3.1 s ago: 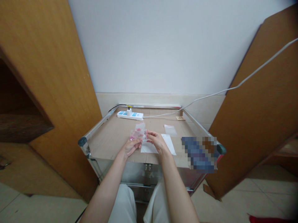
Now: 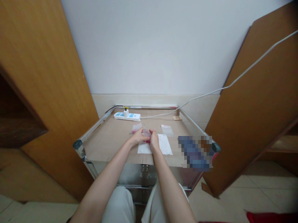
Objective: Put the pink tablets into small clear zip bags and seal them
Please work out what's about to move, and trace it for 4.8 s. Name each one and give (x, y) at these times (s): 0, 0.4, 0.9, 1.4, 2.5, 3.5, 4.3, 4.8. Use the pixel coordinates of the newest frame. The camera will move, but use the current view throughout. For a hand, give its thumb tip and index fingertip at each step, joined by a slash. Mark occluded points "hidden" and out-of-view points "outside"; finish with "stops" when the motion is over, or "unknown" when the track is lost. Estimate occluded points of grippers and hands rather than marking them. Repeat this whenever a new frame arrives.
small clear zip bag: (144, 134) (144, 134) (137, 135) (136, 135) (139, 132) (142, 144) stops
left hand: (151, 139)/(149, 133) (147, 138)/(146, 131) (141, 139)/(140, 133) (141, 139)/(139, 136) (139, 137)/(138, 131) (140, 136)/(140, 135) stops
right hand: (154, 130)/(148, 130) (156, 130)/(150, 131) (159, 131)/(153, 130) (160, 130)/(154, 129) (145, 135)/(146, 136) (147, 135)/(147, 133) (147, 134)/(146, 136) (146, 136)/(144, 138)

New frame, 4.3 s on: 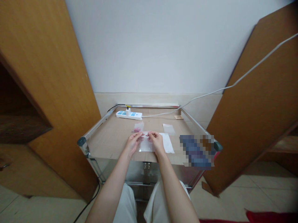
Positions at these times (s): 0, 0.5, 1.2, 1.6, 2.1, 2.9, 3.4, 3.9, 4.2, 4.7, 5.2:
small clear zip bag: (146, 142) (145, 144) (145, 144) (145, 144) (145, 144) (146, 143) (147, 142) (144, 141) (143, 137) (164, 125) (166, 128)
right hand: (149, 133)/(148, 134) (148, 135)/(147, 136) (146, 136)/(144, 136) (146, 136)/(144, 136) (146, 136)/(144, 137) (150, 133)/(149, 135) (152, 131)/(149, 134) (149, 132)/(147, 133) (144, 136)/(143, 136) (165, 121)/(164, 121) (169, 127)/(169, 126)

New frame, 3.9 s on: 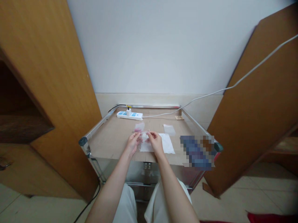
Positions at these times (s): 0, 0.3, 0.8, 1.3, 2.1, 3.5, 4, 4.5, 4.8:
small clear zip bag: (145, 141) (144, 137) (164, 125) (167, 128) (166, 128) (170, 129) stops
left hand: (140, 134)/(140, 134) (139, 132)/(139, 132) (139, 132)/(139, 131) (139, 133)/(139, 131) (140, 133)/(139, 131) (142, 132)/(140, 127) (136, 126)/(136, 125) (134, 125)/(132, 125) (136, 130)/(134, 130)
right hand: (149, 133)/(148, 133) (145, 136)/(143, 137) (166, 121)/(165, 122) (170, 127)/(170, 127) (169, 128)/(171, 127) (157, 133)/(154, 131) (157, 133)/(154, 131) (155, 131)/(154, 129) (153, 131)/(151, 131)

